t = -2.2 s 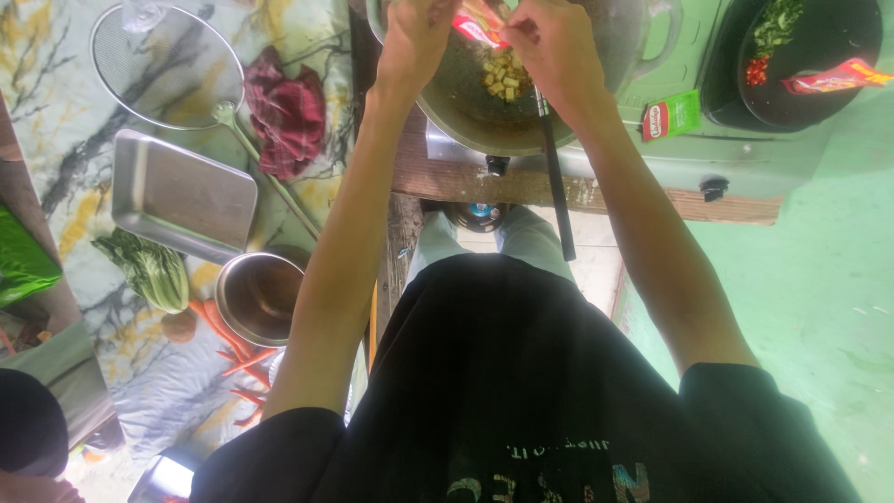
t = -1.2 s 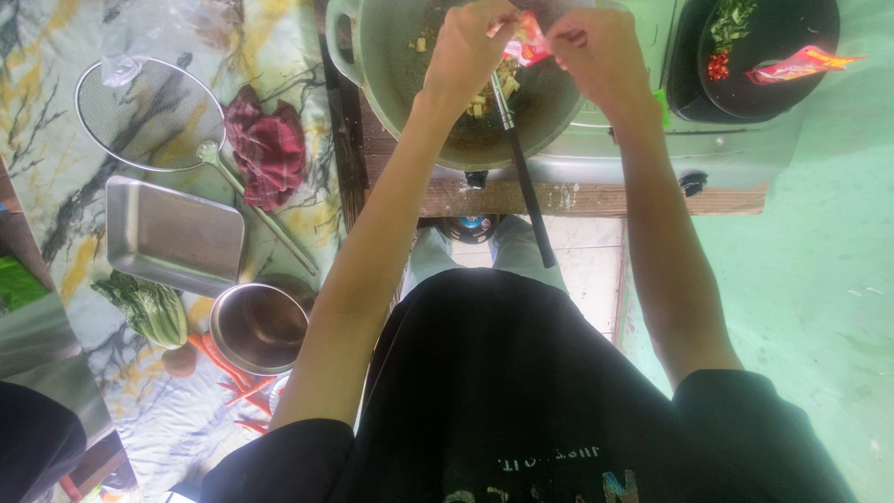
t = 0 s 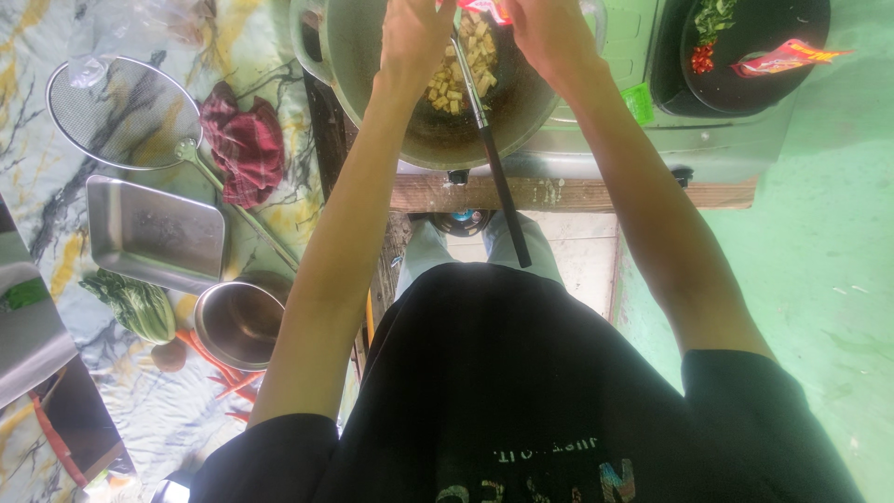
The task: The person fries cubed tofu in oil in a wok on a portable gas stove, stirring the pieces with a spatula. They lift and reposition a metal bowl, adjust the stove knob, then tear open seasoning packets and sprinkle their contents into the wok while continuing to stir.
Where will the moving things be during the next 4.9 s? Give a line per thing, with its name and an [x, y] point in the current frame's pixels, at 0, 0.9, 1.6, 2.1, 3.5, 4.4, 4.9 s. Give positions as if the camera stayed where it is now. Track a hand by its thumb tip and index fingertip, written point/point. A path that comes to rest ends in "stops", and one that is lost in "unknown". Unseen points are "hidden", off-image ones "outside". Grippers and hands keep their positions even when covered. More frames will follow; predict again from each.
black-handled metal spatula: [482, 123] [482, 123] [482, 123] [482, 123] [529, 114] [515, 133] [531, 124]
small red and yellow seasoning packet: hidden [495, 55] [411, 45] hidden [418, 48] [395, 48] [399, 39]

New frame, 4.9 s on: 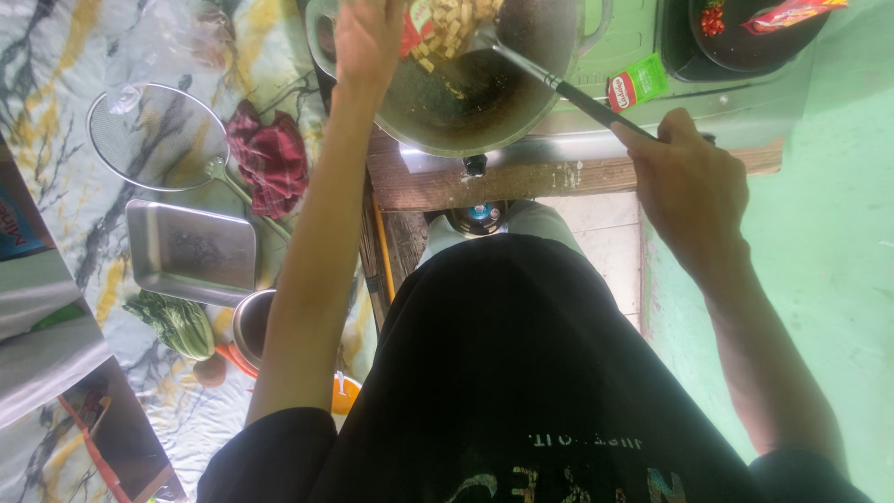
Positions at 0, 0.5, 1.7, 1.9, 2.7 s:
black-handled metal spatula: [559, 87] [537, 51] [576, 15] [550, 25] [632, 58]
small red and yellow seasoning packet: [418, 25] [406, 23] [397, 7] [405, 12] outside
left hand: [399, 1]/[392, 3] outside/[373, 4] outside outside outside
right hand: [638, 144]/[622, 125] [618, 96]/[604, 78] [671, 67]/[660, 47] [645, 71]/[629, 55] [759, 109]/[742, 85]

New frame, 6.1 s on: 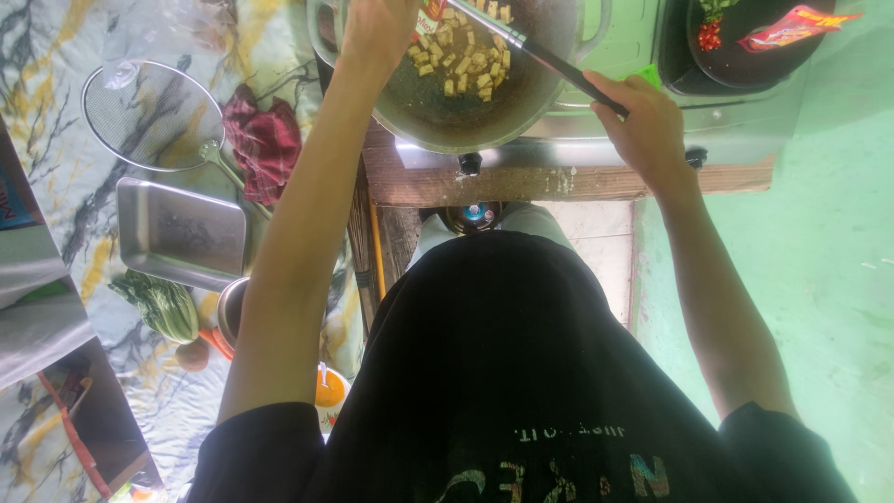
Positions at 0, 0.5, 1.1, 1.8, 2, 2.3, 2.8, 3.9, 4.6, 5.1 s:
black-handled metal spatula: [522, 42] [537, 88] [551, 86] [551, 86] [551, 86] [551, 86] [551, 86] [591, 76] [578, 35] [567, 44]
small red and yellow seasoning packet: hidden [450, 46] [442, 65] [566, 35] [671, 51] [630, 44] stops
green seasoning packet with red logo: [644, 77] [644, 77] [644, 77] [644, 77] [644, 77] [637, 93] [660, 102] [363, 107] [333, 130] [341, 147]
right hand: [596, 113]/[592, 78] [556, 107]/[569, 62] [458, 63]/[464, 64] [580, 21]/[562, 32] [659, 55]/[655, 62] [615, 107]/[650, 87] [660, 110]/[662, 105] [675, 158]/[675, 130] [671, 102]/[674, 79] [664, 82]/[662, 62]

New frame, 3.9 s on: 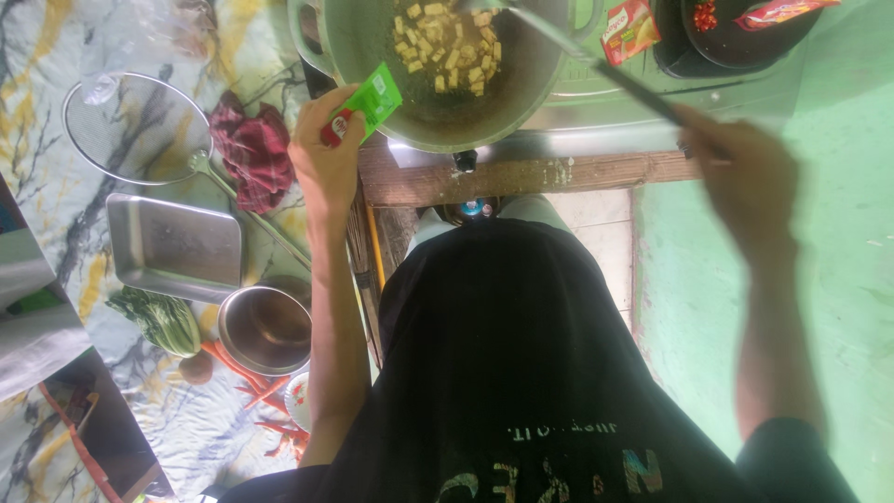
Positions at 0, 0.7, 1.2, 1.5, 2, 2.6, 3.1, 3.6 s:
black-handled metal spatula: [596, 63] [584, 20] [572, 31] [639, 81] [569, 63] [479, 51] [576, 64] [527, 63]
green seasoning packet with red logo: [362, 108] [330, 134] [341, 152] [380, 151] [405, 157] [307, 136] [288, 99] [302, 73]
left hand: [356, 115]/[347, 85] [321, 144]/[312, 131] [333, 167]/[323, 164] [366, 167]/[355, 163] [389, 173]/[378, 170] [308, 147]/[296, 137] [302, 114]/[286, 83] [311, 95]/[299, 66]
right hand: [689, 144]/[688, 115] [686, 86]/[688, 62] [677, 66]/[674, 44] [757, 103]/[753, 77] [690, 72]/[679, 53] [585, 75]/[574, 54] [684, 107]/[684, 80] [575, 144]/[581, 121]

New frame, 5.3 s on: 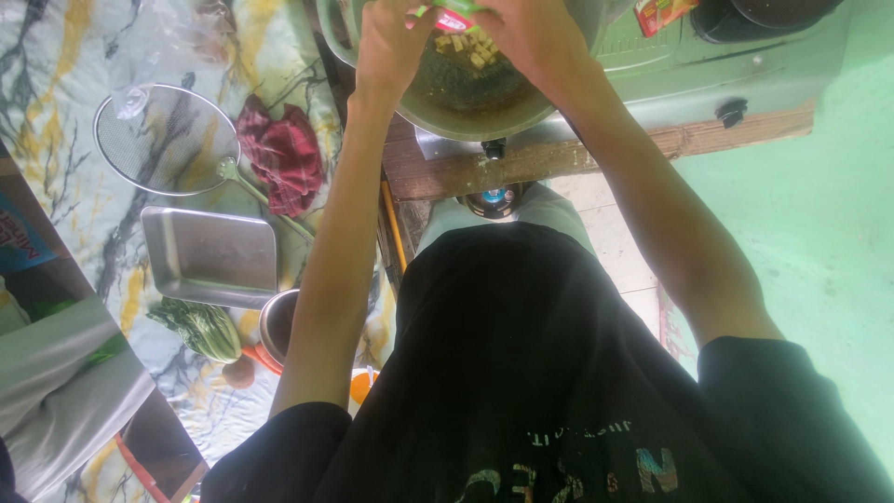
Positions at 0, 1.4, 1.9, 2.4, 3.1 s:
green seasoning packet with red logo: [453, 13] hidden hidden outside outside
left hand: [439, 10]/outside outside outside outside outside

